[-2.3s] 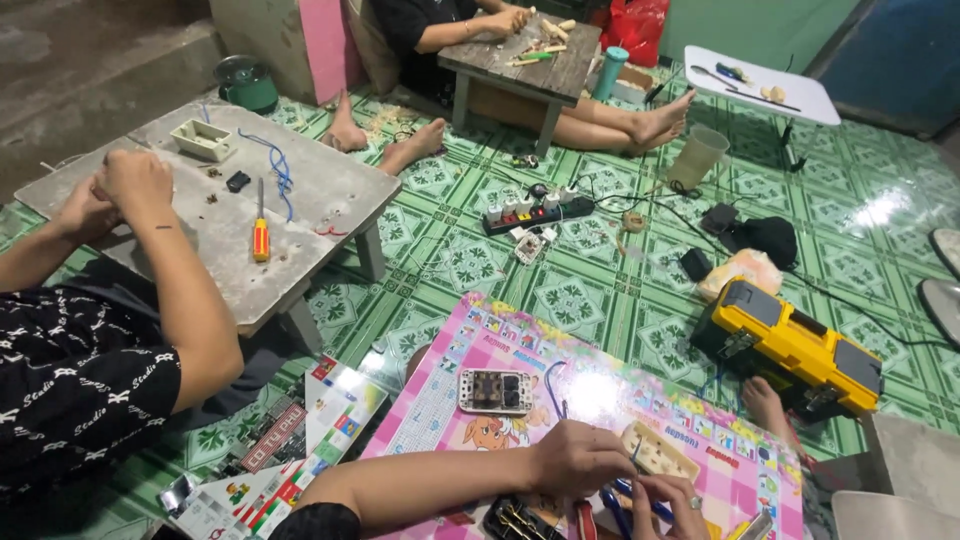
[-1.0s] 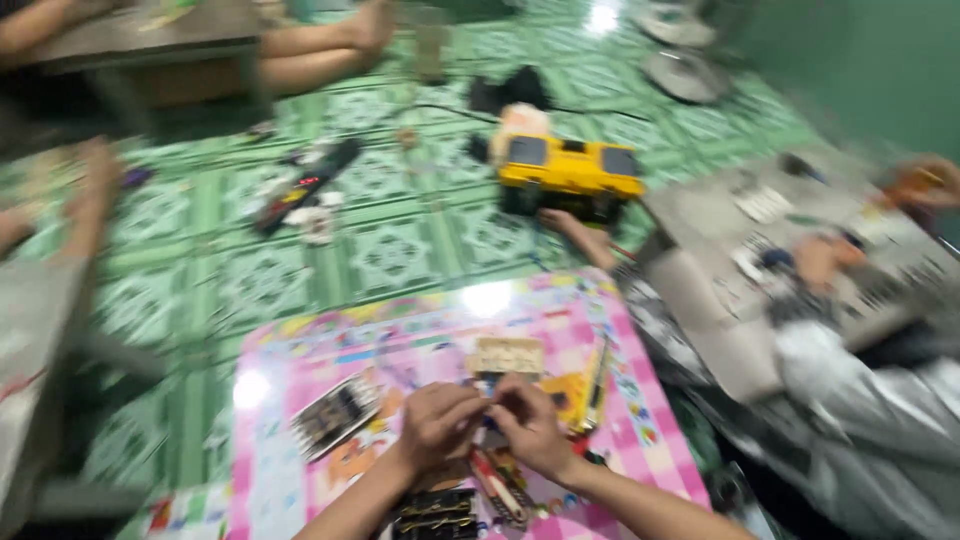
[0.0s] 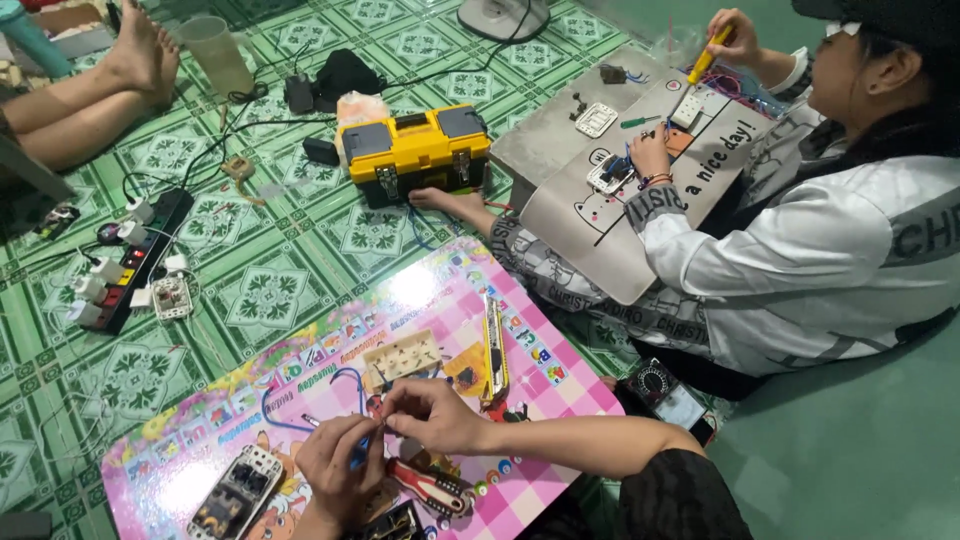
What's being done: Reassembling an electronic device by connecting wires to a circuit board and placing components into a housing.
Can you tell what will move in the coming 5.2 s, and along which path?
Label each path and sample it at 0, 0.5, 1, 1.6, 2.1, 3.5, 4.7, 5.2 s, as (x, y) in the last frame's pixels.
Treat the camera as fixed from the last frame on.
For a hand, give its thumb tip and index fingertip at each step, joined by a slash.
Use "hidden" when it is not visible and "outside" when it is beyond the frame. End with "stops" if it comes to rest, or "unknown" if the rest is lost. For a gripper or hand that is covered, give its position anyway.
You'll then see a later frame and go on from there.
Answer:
blue wire: (333, 374) (327, 382) (310, 397) (294, 416) (297, 404) (302, 398) (287, 416) (266, 392)
left hand: (378, 427)/(373, 422) (385, 430)/(378, 420) (383, 431)/(376, 425) (376, 429)/(366, 431) (353, 420)/(350, 422) (355, 429)/(360, 427) (364, 432)/(359, 432) (367, 439)/(362, 438)
right hand: (394, 423)/(389, 420) (393, 427)/(387, 423) (407, 420)/(398, 417) (402, 443)/(382, 420) (368, 426)/(355, 410) (367, 418)/(366, 419) (377, 422)/(367, 421) (377, 430)/(361, 432)

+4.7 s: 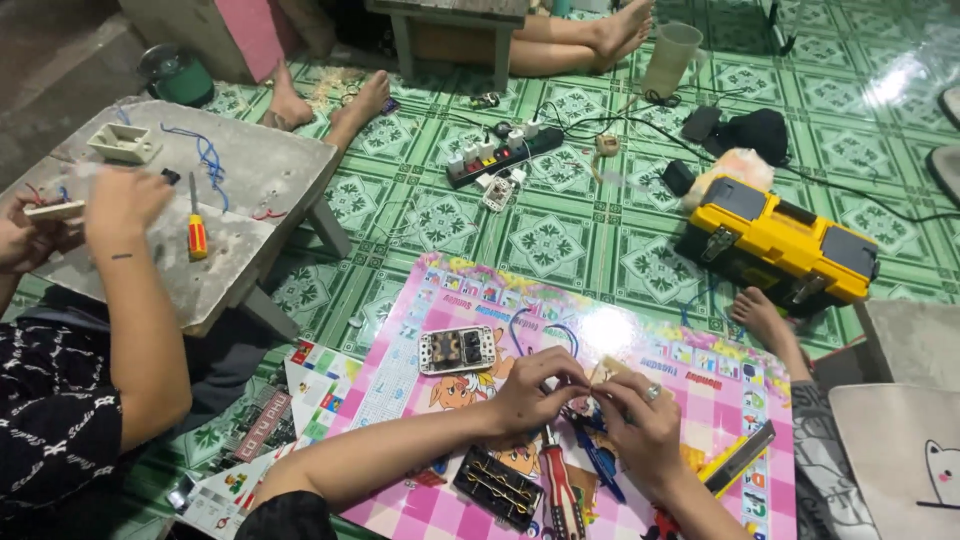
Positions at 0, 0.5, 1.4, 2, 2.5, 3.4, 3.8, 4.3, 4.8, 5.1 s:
blue wire: (552, 327) (560, 301) (568, 315) (572, 312) (570, 311) (554, 315) (544, 304) (539, 310) (556, 300) (552, 303)
right hand: (597, 396)/(596, 387) (597, 401)/(590, 390) (604, 395)/(601, 395) (606, 400)/(601, 395) (604, 406)/(614, 402) (595, 407)/(593, 391) (606, 404)/(604, 396) (606, 412)/(605, 398) (610, 407)/(606, 402) (615, 397)/(611, 395)

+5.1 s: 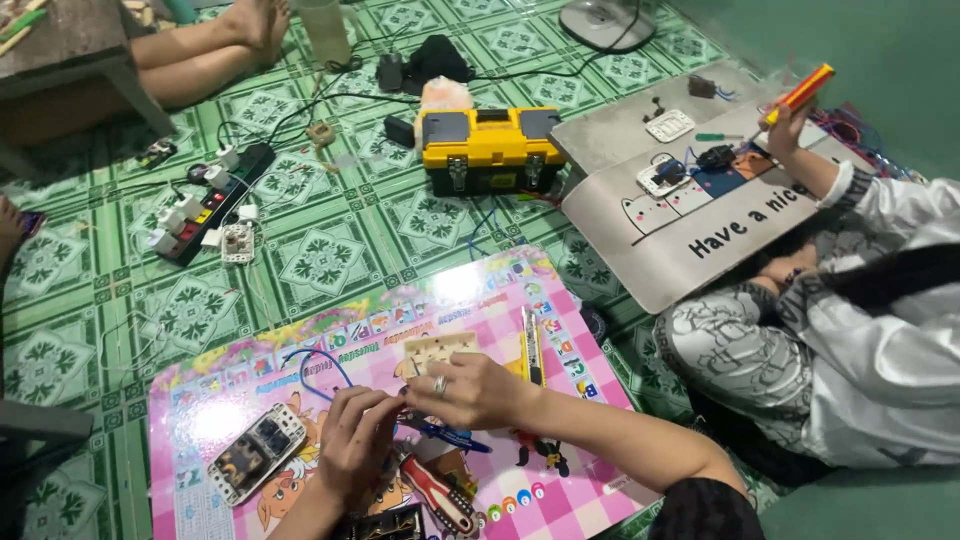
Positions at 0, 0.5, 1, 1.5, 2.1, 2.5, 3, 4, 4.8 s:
blue wire: (307, 353) (302, 371) (308, 350) (301, 354) (302, 355) (295, 359) (314, 362) (326, 366) (310, 358)
right hand: (416, 394)/(412, 395) (417, 408)/(406, 397) (434, 396)/(414, 396) (431, 398)/(416, 384) (426, 400)/(419, 392) (427, 398)/(410, 394) (430, 407)/(415, 398) stops

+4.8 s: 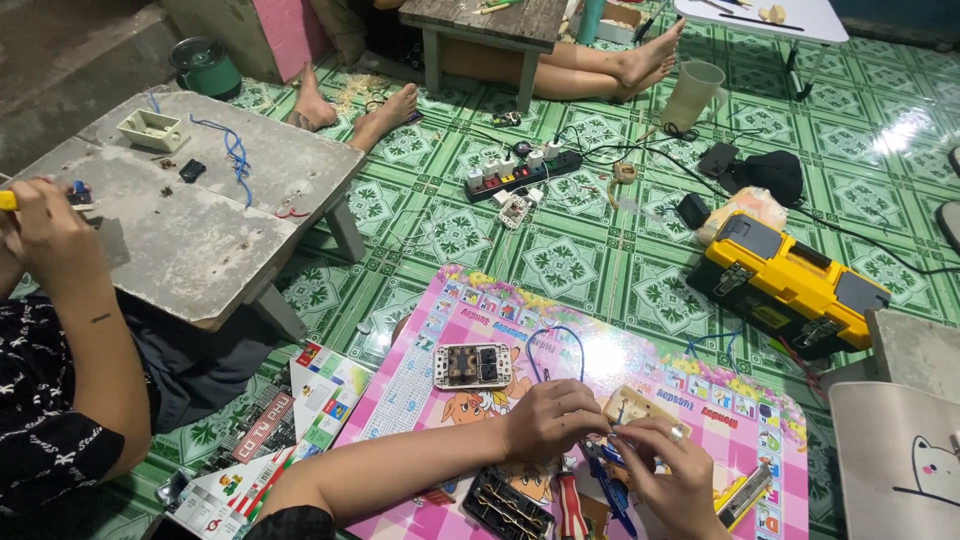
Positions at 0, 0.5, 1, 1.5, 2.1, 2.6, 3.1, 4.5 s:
blue wire: (559, 328) (565, 330) (558, 329) (560, 331) (546, 337) (543, 340) (540, 338) (544, 349)

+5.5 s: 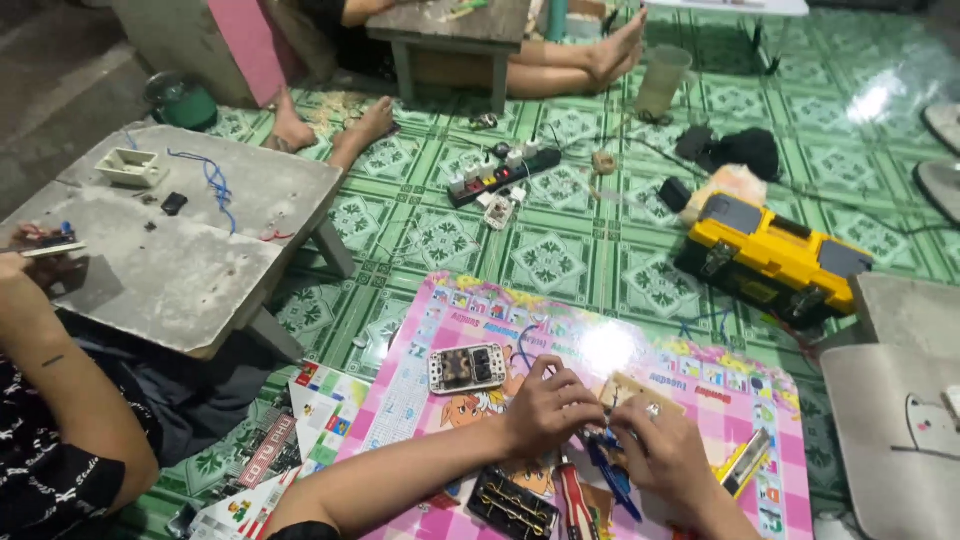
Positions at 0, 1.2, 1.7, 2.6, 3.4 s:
blue wire: (525, 333) (524, 339) (524, 340) (542, 354) (541, 357)
blue-handled cutting pliers: (612, 474) (612, 474) (612, 474) (612, 474) (625, 457)
left hand: (605, 420)/(600, 417) (600, 416)/(604, 418) (599, 411)/(602, 404) (594, 411)/(598, 411) (569, 420)/(570, 414)
right hand: (617, 428)/(614, 422) (617, 433)/(614, 435) (613, 442)/(611, 419) (620, 428)/(627, 401) (646, 462)/(645, 463)

